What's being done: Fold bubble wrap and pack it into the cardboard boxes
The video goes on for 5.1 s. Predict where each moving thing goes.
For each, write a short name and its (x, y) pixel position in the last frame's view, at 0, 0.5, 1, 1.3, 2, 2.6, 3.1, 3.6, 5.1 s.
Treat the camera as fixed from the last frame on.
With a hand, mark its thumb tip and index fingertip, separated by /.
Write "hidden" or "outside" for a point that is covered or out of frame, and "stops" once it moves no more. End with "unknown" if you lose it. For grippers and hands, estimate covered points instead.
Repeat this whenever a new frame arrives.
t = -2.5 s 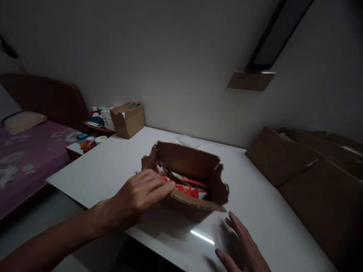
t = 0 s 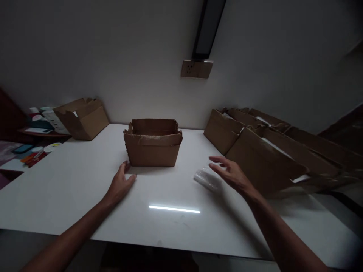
cardboard box with red packets: (153, 144) (153, 144) (153, 144) (153, 144) (153, 144) (153, 144) (153, 144) (156, 141) (178, 141)
bubble wrap sheet: (210, 178) (206, 178) (196, 188) (195, 201) (192, 211) (182, 207) (188, 200) (181, 122) hidden
left hand: (135, 173)/(129, 161) (154, 211)/(158, 196) (168, 221)/(168, 189) (183, 231)/(191, 206) (182, 226)/(189, 209) (173, 213)/(165, 191) (171, 195)/(171, 175) (138, 154)/(147, 153) (155, 152)/(153, 142)
right hand: (206, 163)/(204, 159) (201, 189)/(197, 182) (196, 207)/(192, 209) (202, 217)/(200, 217) (206, 227)/(199, 220) (195, 213)/(188, 207) (195, 203)/(191, 202) (189, 127)/(191, 126) (192, 149)/(192, 145)

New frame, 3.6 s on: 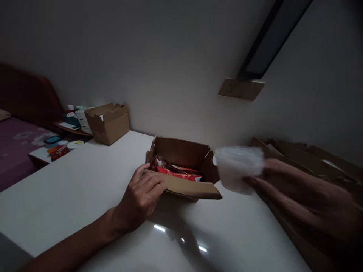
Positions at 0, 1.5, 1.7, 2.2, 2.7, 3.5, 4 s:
cardboard box with red packets: (183, 172) (207, 174) (196, 182) (244, 209) (242, 181) (247, 171) (249, 164)
left hand: (159, 188)/(169, 189) (176, 184)/(175, 168) (169, 188)/(166, 175) (205, 204)/(203, 188) (222, 182)/(214, 168) unknown
right hand: (249, 179)/(244, 171) (230, 195)/(228, 187) (231, 206)/(228, 190) (284, 251)/(277, 233) (252, 223)/(262, 206) (240, 204)/(243, 191) (235, 202)/(234, 194)

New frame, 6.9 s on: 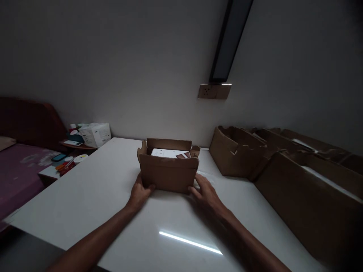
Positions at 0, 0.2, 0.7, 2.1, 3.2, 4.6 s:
bubble wrap sheet: (204, 178) (202, 176) (208, 220) (193, 242) (196, 247) (202, 249)
left hand: (153, 182)/(146, 168) (153, 182)/(147, 167) (145, 189)/(137, 175) outside (182, 270)/(195, 256) (158, 189)/(158, 174)
right hand: (192, 187)/(189, 174) (210, 184)/(203, 178) (221, 227)/(214, 213) unknown

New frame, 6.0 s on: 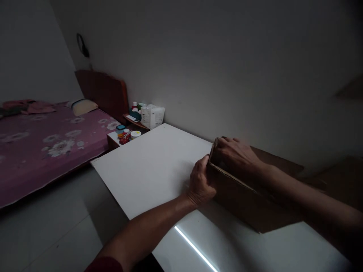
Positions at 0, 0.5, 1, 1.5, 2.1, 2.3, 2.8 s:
cardboard box with white package: (258, 189) (251, 191) (245, 185) (302, 210) outside hidden outside
bubble wrap sheet: hidden (226, 154) (225, 154) (264, 154) outside outside outside
left hand: (215, 176)/(210, 155) (213, 175)/(210, 160) (218, 178)/(213, 163) (257, 198)/(237, 166) outside/(336, 261) outside outside
right hand: (217, 150)/(218, 155) (249, 158)/(235, 154) (284, 224)/(283, 206) outside unknown

